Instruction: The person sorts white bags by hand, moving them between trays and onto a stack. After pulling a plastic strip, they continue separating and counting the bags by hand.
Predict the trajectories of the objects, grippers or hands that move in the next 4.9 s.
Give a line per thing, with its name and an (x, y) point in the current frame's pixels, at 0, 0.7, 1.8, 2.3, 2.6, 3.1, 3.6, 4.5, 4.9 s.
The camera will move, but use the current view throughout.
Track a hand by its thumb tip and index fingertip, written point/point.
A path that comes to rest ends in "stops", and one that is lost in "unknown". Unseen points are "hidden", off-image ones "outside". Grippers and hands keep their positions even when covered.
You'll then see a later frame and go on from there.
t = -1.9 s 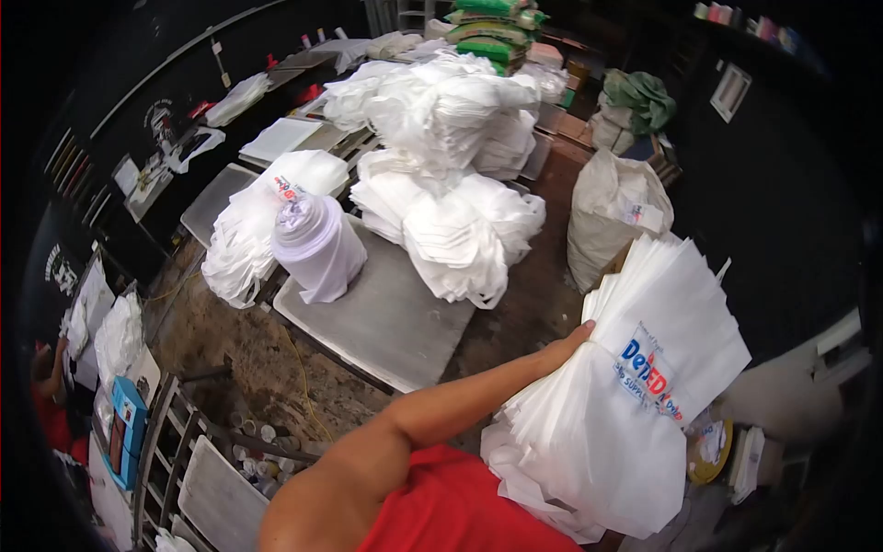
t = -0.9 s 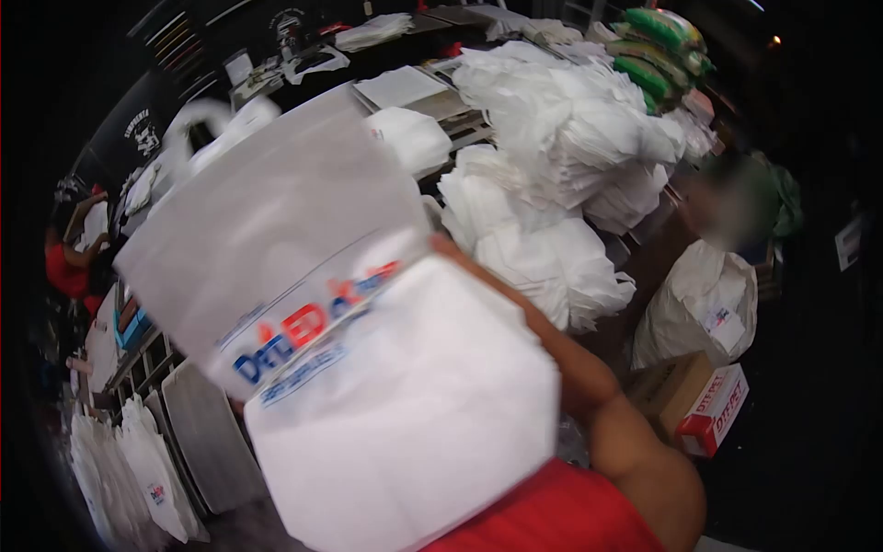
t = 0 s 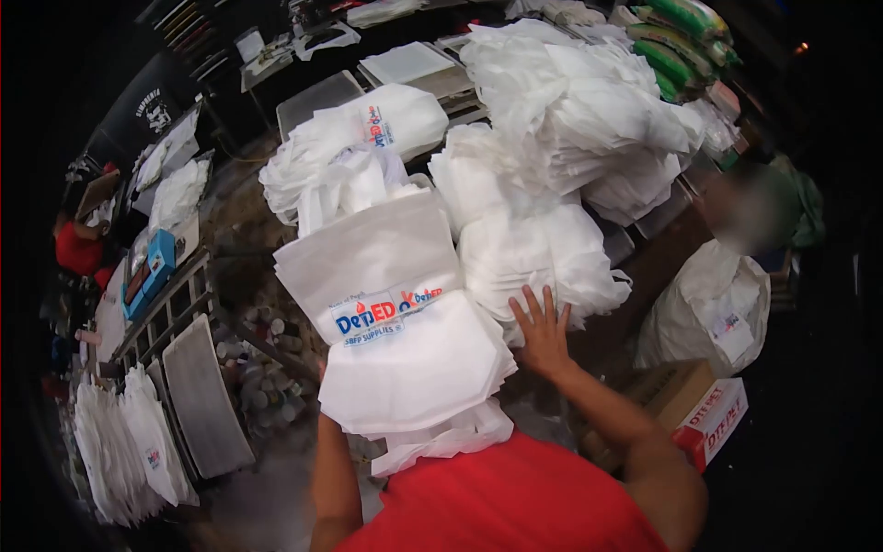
white printed tote bag: (155, 442) (155, 442) (155, 442) (154, 446) (158, 448) (161, 454) (152, 454) (163, 459) (166, 443)
left hand: (318, 349)/(356, 342) (333, 404)/(339, 401) outside (162, 483)/(163, 483) (165, 485)/(169, 483) (154, 478)/(159, 475) (159, 494)/(155, 483) (159, 477)/(158, 474) (157, 475)/(157, 470)
right hand: (517, 342)/(511, 297) (458, 321)/(437, 285) (192, 486)/(191, 478) (164, 468)/(165, 462) (156, 466)/(162, 461) (166, 471)/(174, 471) (163, 473)/(167, 471) (154, 466)/(155, 454) (166, 452)/(166, 440)

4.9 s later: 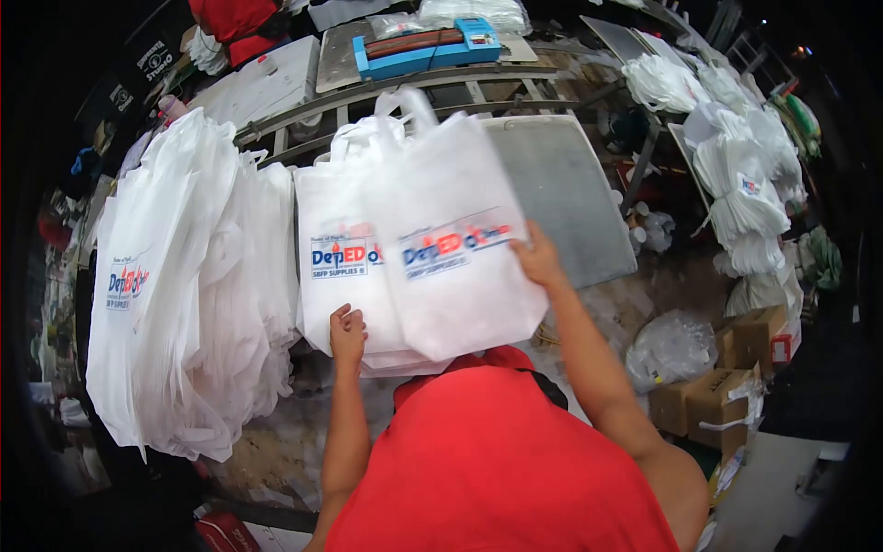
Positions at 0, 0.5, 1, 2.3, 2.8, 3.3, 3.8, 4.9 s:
white printed tote bag: (455, 237) (542, 223) (546, 216) hidden hidden hidden hidden hidden
white printed tote bag: (345, 255) (345, 255) (377, 249) (558, 228) hidden hidden hidden hidden
white printed tote bag: hidden hidden hidden (441, 217) (543, 220) (556, 208) hidden hidden
white printed tote bag: hidden hidden hidden (456, 191) (456, 191) (508, 208) (570, 218) hidden
white printed tote bag: hidden hidden hidden hidden hidden (356, 248) (384, 243) (558, 218)
left hand: (361, 309)/(351, 303) (366, 318)/(352, 306) (388, 333)/(381, 322) (431, 298)/(417, 285) (452, 305)/(433, 284) (503, 310)/(495, 303) (428, 293)/(414, 289) (433, 287)/(417, 302)
right hand: (510, 238)/(519, 218) (584, 208)/(598, 198) (430, 245)/(443, 233) (494, 217)/(498, 208) (586, 221)/(598, 206) (489, 220)/(494, 209) (577, 202)/(593, 186) (502, 218)/(506, 208)

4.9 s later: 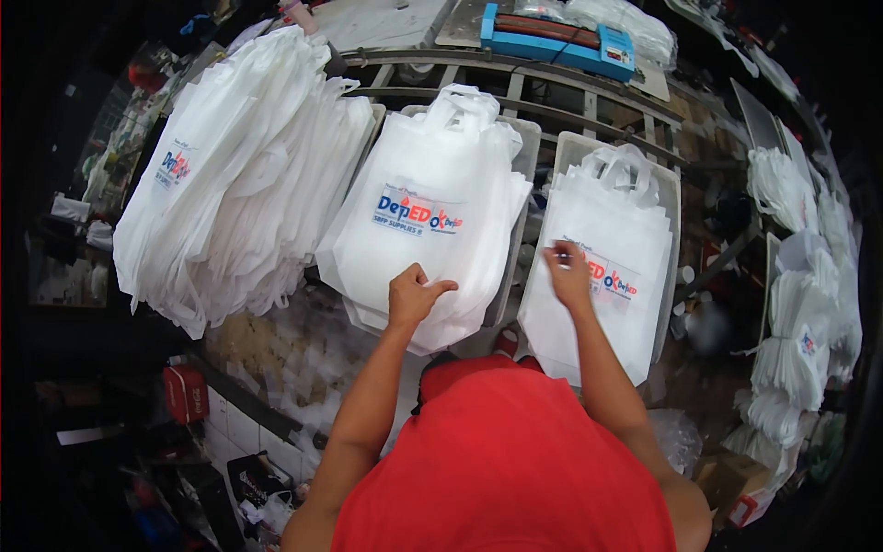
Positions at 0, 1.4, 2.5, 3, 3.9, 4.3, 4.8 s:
white printed tote bag: (421, 217) (597, 274) hidden hidden hidden hidden hidden
white printed tote bag: hidden (423, 211) (603, 281) stops
loose bunch of white printed bags: hidden hidden (419, 217) (419, 216) (393, 212) (399, 217) (394, 210)
left hand: (444, 281)/(422, 287) (439, 265)/(436, 267) (446, 283)/(432, 268) (437, 269)/(420, 269) (376, 262)/(369, 229) (411, 293)/(412, 269) (377, 262)/(384, 248)
right hand: (542, 249)/(554, 240) (581, 254)/(600, 240) (587, 258)/(601, 243) (517, 280)/(522, 269) (451, 294)/(448, 286) (439, 271)/(449, 268) (451, 309)/(451, 294)

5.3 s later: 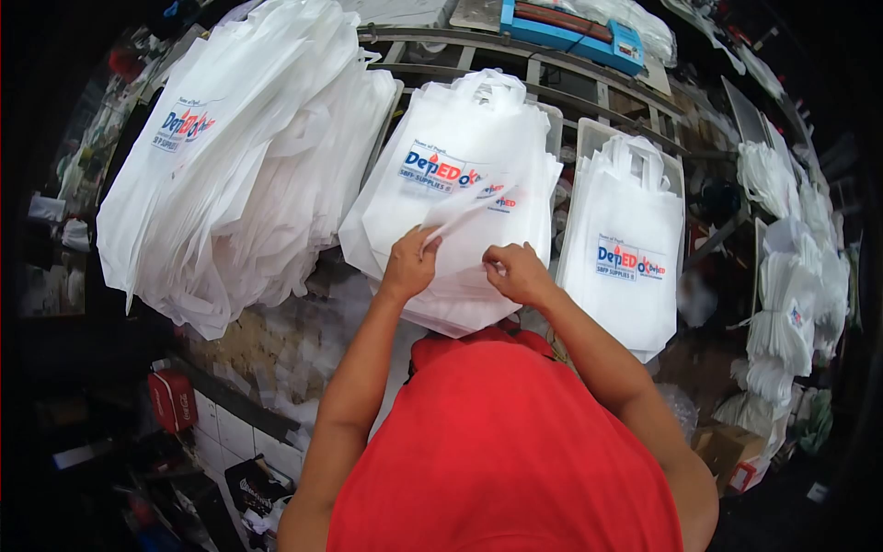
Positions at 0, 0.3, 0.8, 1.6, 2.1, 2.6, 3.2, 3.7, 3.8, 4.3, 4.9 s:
loose bunch of white printed bags: (448, 179) (451, 181) (453, 173) (462, 158) (465, 159) (460, 171) (463, 146) (438, 170) (439, 169) (443, 125) (458, 135)
left hand: (436, 236)/(438, 220) (446, 239)/(439, 234) (448, 233)/(444, 227) (421, 203)/(412, 199) (434, 209)/(432, 197) (438, 217)/(432, 211) (403, 199)/(407, 175) (404, 232)/(414, 211) (417, 237)/(417, 219) (386, 175)/(385, 161) (408, 177)/(404, 159)
right hand: (491, 267)/(488, 264) (494, 233)/(499, 217) (498, 262)/(496, 258) (527, 250)/(525, 221) (527, 260)/(519, 256) (508, 233)/(510, 214) (513, 214)/(529, 192) (456, 227)/(458, 222) (460, 212)/(462, 200) (497, 261)/(496, 254) (476, 262)/(477, 246)

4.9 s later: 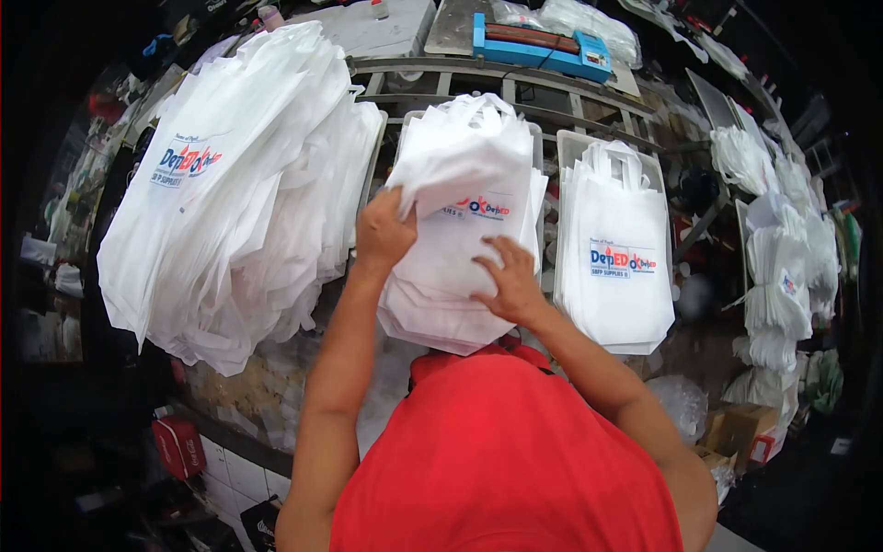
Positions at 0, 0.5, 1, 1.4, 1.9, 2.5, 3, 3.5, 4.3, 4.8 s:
loose bunch of white printed bags: (453, 159) (455, 184) (457, 190) (460, 186) (458, 175) (459, 174) (452, 189) (453, 178) (454, 185) (453, 189)
left hand: (410, 202)/(405, 185) (434, 225)/(430, 211) (442, 234)/(444, 214) (447, 231)/(444, 213) (431, 216)/(427, 203) (423, 211)/(424, 197) (436, 230)/(438, 210) (436, 223)/(441, 203) (446, 240)/(451, 215) (446, 244)/(452, 214)
right hand: (482, 277)/(482, 261) (499, 239)/(503, 222) (509, 240)/(509, 238) (507, 241)/(506, 239) (534, 257)/(531, 249) (515, 264)/(507, 250) (502, 243)/(498, 243) (490, 288)/(482, 275) (502, 224)/(504, 214) (495, 250)/(499, 243)

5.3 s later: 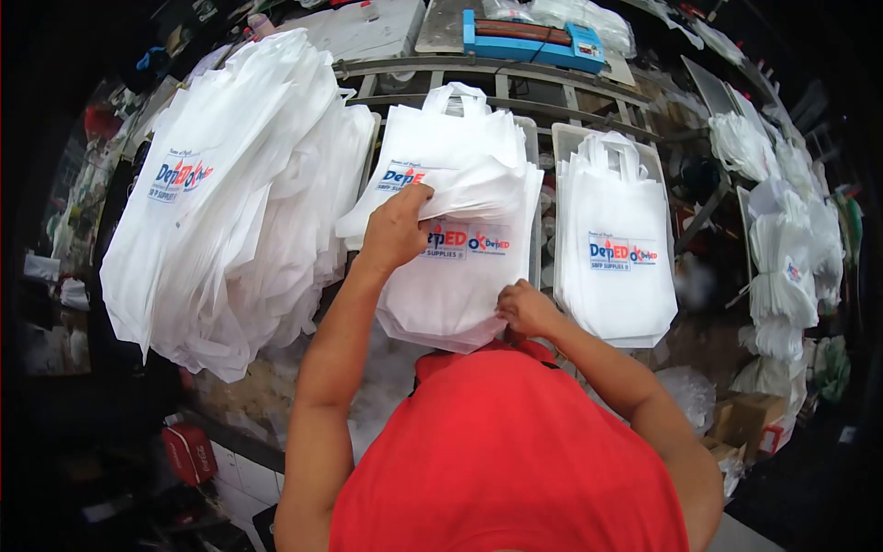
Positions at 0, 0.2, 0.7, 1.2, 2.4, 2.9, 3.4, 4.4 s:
loose bunch of white printed bags: (439, 177) (439, 180) (436, 202) (434, 195) (433, 202) (439, 197) (431, 205) (433, 209)
left hand: (425, 215)/(427, 189) (425, 225)/(429, 198) (441, 251)/(435, 217) (430, 241)/(432, 205) (445, 248)/(442, 199) (437, 240)/(432, 185) (440, 249)/(430, 193) (444, 290)/(427, 260)
right hand: (503, 314)/(500, 306) (497, 298)/(502, 294) (491, 241)/(495, 219) (502, 292)/(501, 290) (485, 222)/(494, 218) (500, 287)/(500, 282) (483, 213)/(489, 211) (467, 239)/(458, 239)

